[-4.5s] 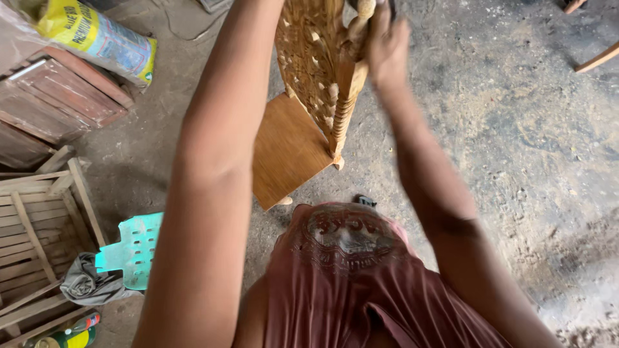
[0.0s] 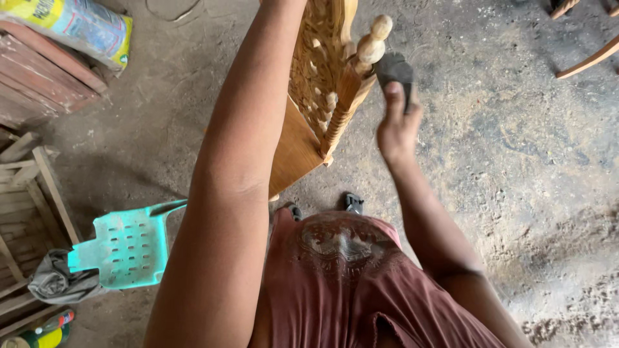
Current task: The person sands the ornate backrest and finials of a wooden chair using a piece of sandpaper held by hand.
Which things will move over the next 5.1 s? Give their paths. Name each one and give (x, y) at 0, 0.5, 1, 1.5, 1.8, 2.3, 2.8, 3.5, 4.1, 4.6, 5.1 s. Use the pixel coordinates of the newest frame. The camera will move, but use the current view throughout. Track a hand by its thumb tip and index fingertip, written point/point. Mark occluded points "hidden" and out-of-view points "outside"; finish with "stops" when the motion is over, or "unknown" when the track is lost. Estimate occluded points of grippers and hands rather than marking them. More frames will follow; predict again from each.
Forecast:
dark folded sandpaper piece: (395, 75) (400, 58) (430, 54) (427, 124) (487, 154) (414, 195) (289, 244) (204, 216) (142, 102) (225, 52) (294, 33)
right hand: (403, 79)/(395, 65) (386, 72)/(389, 52) (433, 67)/(444, 79) (426, 143)/(416, 138) (489, 162)/(466, 177) (413, 206)/(412, 211) (293, 266)/(287, 256) (216, 229)/(195, 210) (138, 100)/(150, 85) (226, 37)/(244, 28) (480, 161)/(523, 159)

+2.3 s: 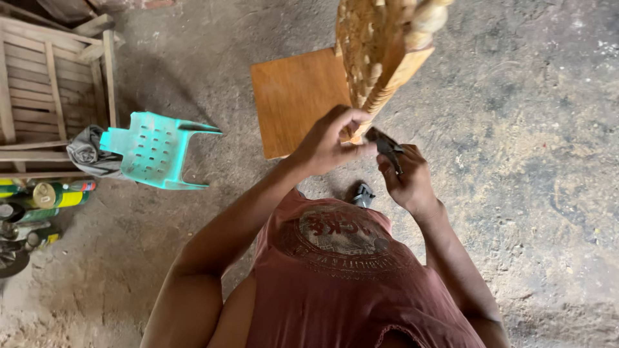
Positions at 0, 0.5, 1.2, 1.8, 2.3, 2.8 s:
dark folded sandpaper piece: (386, 148) (255, 154) (191, 102) outside outside outside
left hand: (371, 141)/(366, 123) (251, 154)/(251, 133) (181, 103)/(186, 87) outside outside outside
right hand: (381, 158)/(380, 165) (249, 172)/(246, 158) (199, 121)/(184, 92) outside outside (448, 111)/(486, 110)

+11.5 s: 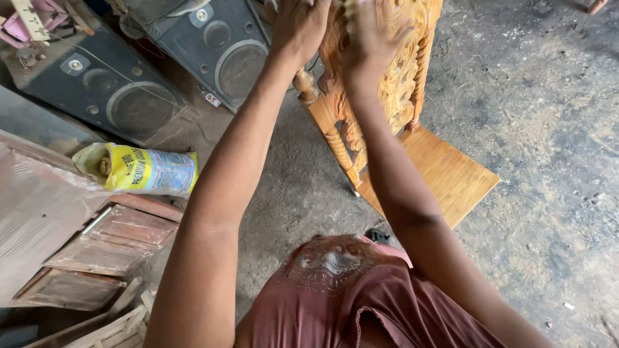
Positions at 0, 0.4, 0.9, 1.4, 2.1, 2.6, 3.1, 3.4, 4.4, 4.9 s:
dark folded sandpaper piece: (354, 12) (328, 63) (331, 23) (363, 42) (389, 1) outside outside outside (373, 3) (354, 73)
ornate carved wooden chair: (399, 106) (397, 104) (391, 105) (362, 111) (379, 98) (412, 73) (387, 93) (389, 86) (412, 86) (409, 97)
left hand: outside outside (320, 1)/outside outside outside outside outside outside outside outside
right hand: (348, 37)/(358, 14) (326, 67)/(324, 40) (330, 44)/(328, 26) (359, 41)/(349, 21) (386, 4)/outside (360, 5)/outside outside outside outside (361, 68)/(352, 48)

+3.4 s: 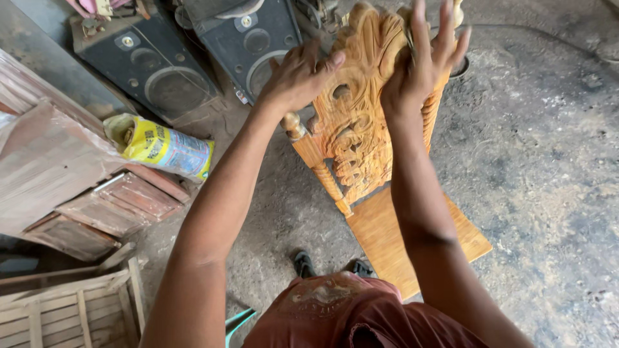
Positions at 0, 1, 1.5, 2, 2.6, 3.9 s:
dark folded sandpaper piece: (410, 37) (375, 66) (348, 123) (333, 111) (307, 176) (302, 189)
ornate carved wooden chair: (369, 150) (393, 152) (389, 162) (368, 165) (299, 174) (299, 174)
left hand: (337, 57)/(317, 36) (339, 56)/(326, 29) (331, 54)/(320, 29) (317, 58)/(305, 52) (300, 181)/(300, 181) (291, 208)/(282, 176)
right hand: (411, 55)/(415, 20) (386, 65)/(383, 49) (356, 119)/(349, 102) (345, 117)/(346, 109) (307, 182)/(324, 170) (309, 193)/(317, 184)

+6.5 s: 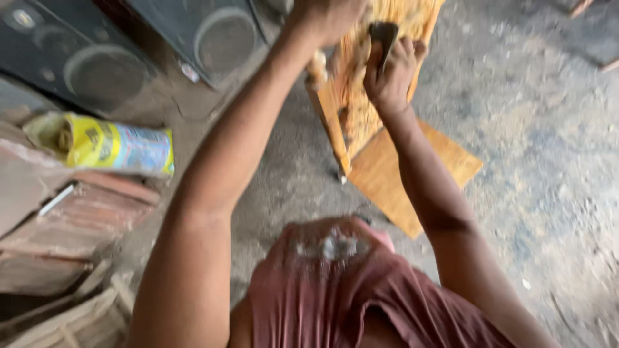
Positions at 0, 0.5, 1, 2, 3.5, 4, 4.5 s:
dark folded sandpaper piece: (383, 39) (432, 28) (416, 85) (417, 142) (448, 92) (432, 41) (420, 48)
ornate carved wooden chair: hidden hidden (429, 112) (429, 112) (429, 112) (402, 111) (392, 119)
right hand: (380, 37)/(376, 32) (411, 31)/(435, 12) (417, 84)/(417, 83) (426, 128)/(425, 115) (444, 83)/(441, 78) (429, 33)/(431, 26) (414, 34)/(415, 36)

